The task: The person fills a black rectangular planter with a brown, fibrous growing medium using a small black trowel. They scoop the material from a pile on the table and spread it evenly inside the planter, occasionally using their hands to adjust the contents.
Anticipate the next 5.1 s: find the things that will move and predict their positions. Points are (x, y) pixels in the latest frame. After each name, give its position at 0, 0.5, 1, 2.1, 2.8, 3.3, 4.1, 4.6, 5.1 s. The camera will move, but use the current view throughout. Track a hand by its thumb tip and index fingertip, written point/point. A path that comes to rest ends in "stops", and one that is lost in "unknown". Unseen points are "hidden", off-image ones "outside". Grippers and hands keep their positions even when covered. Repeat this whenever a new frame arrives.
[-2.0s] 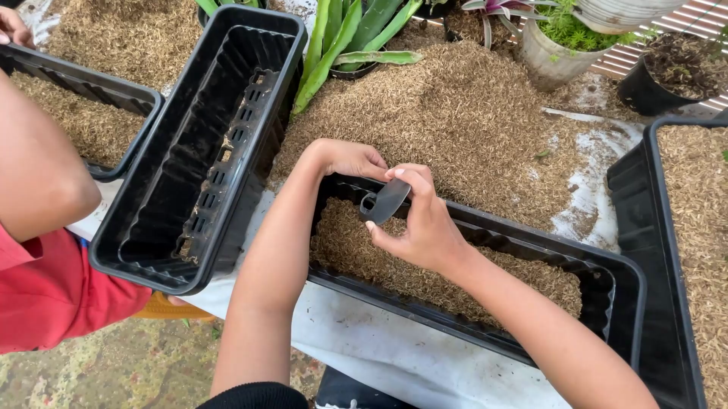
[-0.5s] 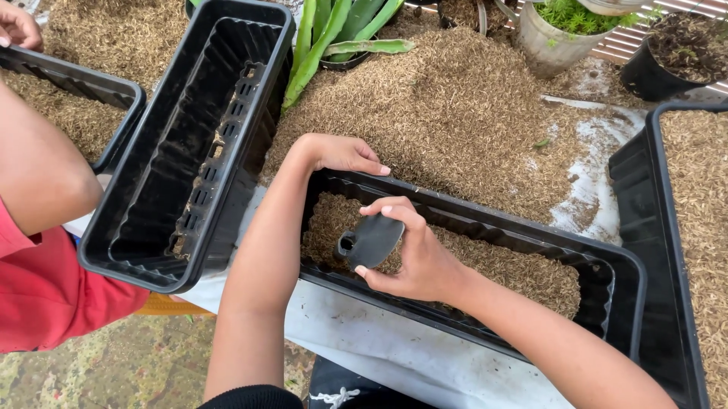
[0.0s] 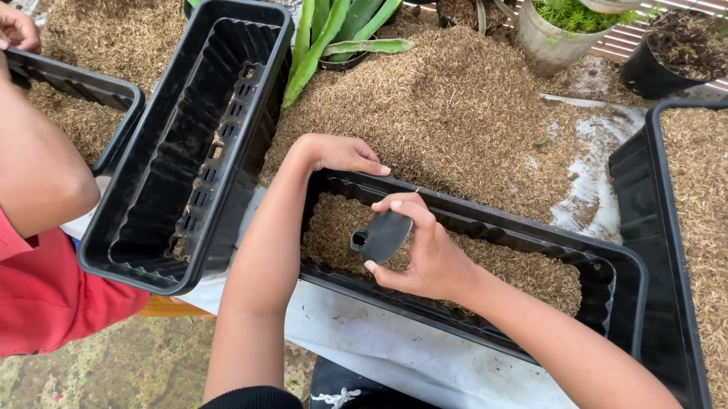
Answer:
small black trowel: (383, 235) (396, 215) (400, 207) (389, 231) (407, 254) (423, 237) (437, 219) (443, 218) (453, 221)
right hand: (368, 262)/(389, 207) (382, 237)/(410, 193) (385, 230)/(411, 186) (380, 257)/(387, 201) (397, 281)/(410, 227) (411, 261)/(431, 210) (422, 241)/(447, 198) (428, 241)/(450, 192) (443, 245)/(459, 191)

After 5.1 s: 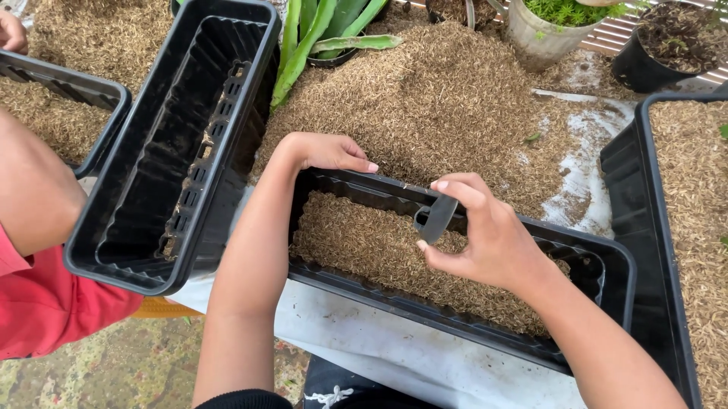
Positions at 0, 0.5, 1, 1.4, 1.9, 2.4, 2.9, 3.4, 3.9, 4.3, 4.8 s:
small black trowel: (437, 217) (428, 223) (415, 231) (411, 244) (410, 252) (415, 246) (424, 228) (449, 219) (455, 226) (448, 236) (441, 251)
right hand: (428, 242)/(442, 187) (422, 247)/(434, 197) (406, 257)/(417, 204) (400, 272)/(411, 215) (401, 282)/(407, 221) (408, 275)/(411, 215) (413, 253)/(429, 199) (432, 244)/(458, 192) (437, 249)/(469, 196) (436, 262)/(457, 205) (434, 277)/(447, 216)

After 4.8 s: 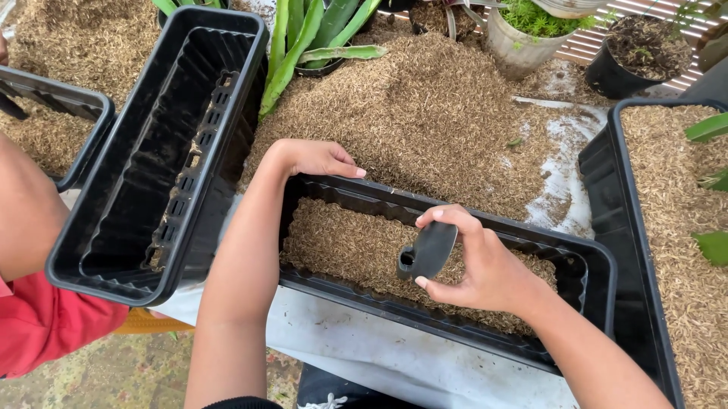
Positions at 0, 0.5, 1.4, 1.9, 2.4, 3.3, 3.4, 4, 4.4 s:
small black trowel: (430, 251) (426, 260) (443, 241) (445, 235) (454, 222) (457, 226) (460, 226) (450, 241) (445, 251)
right hand: (424, 278)/(435, 217) (420, 286)/(426, 227) (435, 269)/(447, 209) (433, 259)/(450, 203) (443, 248)/(466, 192) (444, 248)/(464, 197) (444, 247)/(469, 195) (441, 267)/(451, 211) (444, 281)/(443, 218)

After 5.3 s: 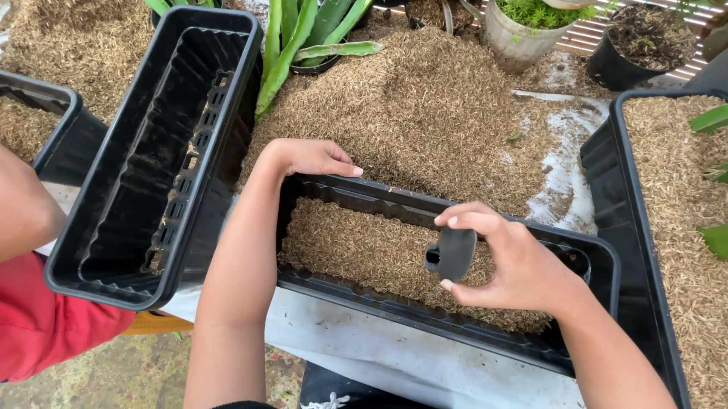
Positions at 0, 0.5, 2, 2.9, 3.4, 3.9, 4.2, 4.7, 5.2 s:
small black trowel: (454, 252) (472, 242) (573, 269) (591, 270) (601, 286) (604, 314) (591, 337) (633, 330) (643, 354)
right hand: (448, 281)/(446, 222) (461, 266)/(481, 220) (539, 284)/(613, 257) (562, 279)/(637, 250) (568, 296)/(651, 267) (567, 326)/(646, 293) (556, 354)/(622, 322) (589, 340)/(702, 321) (596, 361)/(656, 339)

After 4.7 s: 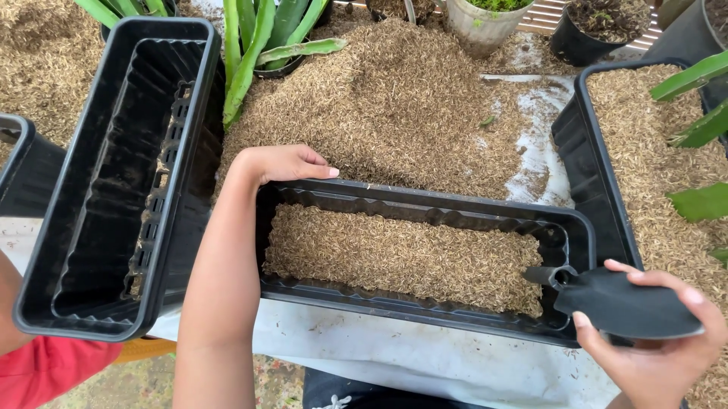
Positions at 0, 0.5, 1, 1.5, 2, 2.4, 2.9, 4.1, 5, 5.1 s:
small black trowel: (617, 303) (628, 324) (609, 312) (603, 297) (607, 275) (594, 266) (575, 262) (606, 279) (615, 321) (608, 320)
right hand: (576, 317)/(679, 288) (585, 336)/(638, 309) (578, 324)/(661, 287) (569, 308)/(656, 279) (571, 285)/(667, 262) (560, 276)/(653, 254) (541, 281)/(628, 255) (572, 285)/(669, 266) (573, 332)/(682, 310) (569, 331)/(672, 313)

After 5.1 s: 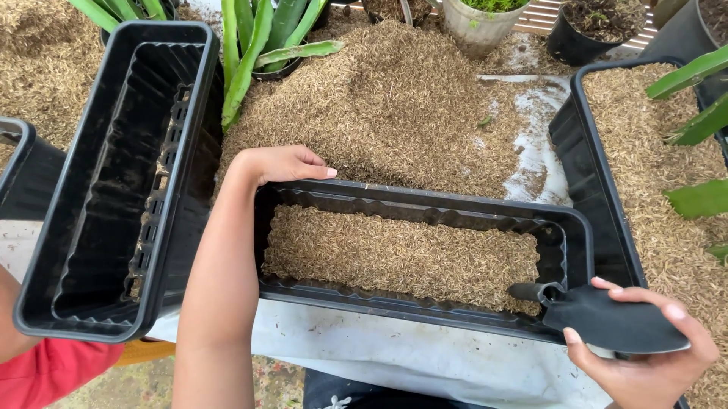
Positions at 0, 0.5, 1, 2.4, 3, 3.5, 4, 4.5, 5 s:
small black trowel: (605, 318) (598, 323) (587, 304) (559, 255) (553, 274) (560, 299) (566, 314) (555, 312) (542, 287)
right hand: (567, 329)/(668, 309) (562, 341)/(655, 301) (552, 315)/(642, 283) (526, 271)/(608, 246) (521, 289)/(602, 262) (527, 314)/(609, 286) (531, 329)/(612, 301) (522, 332)/(603, 295) (514, 307)/(589, 276)

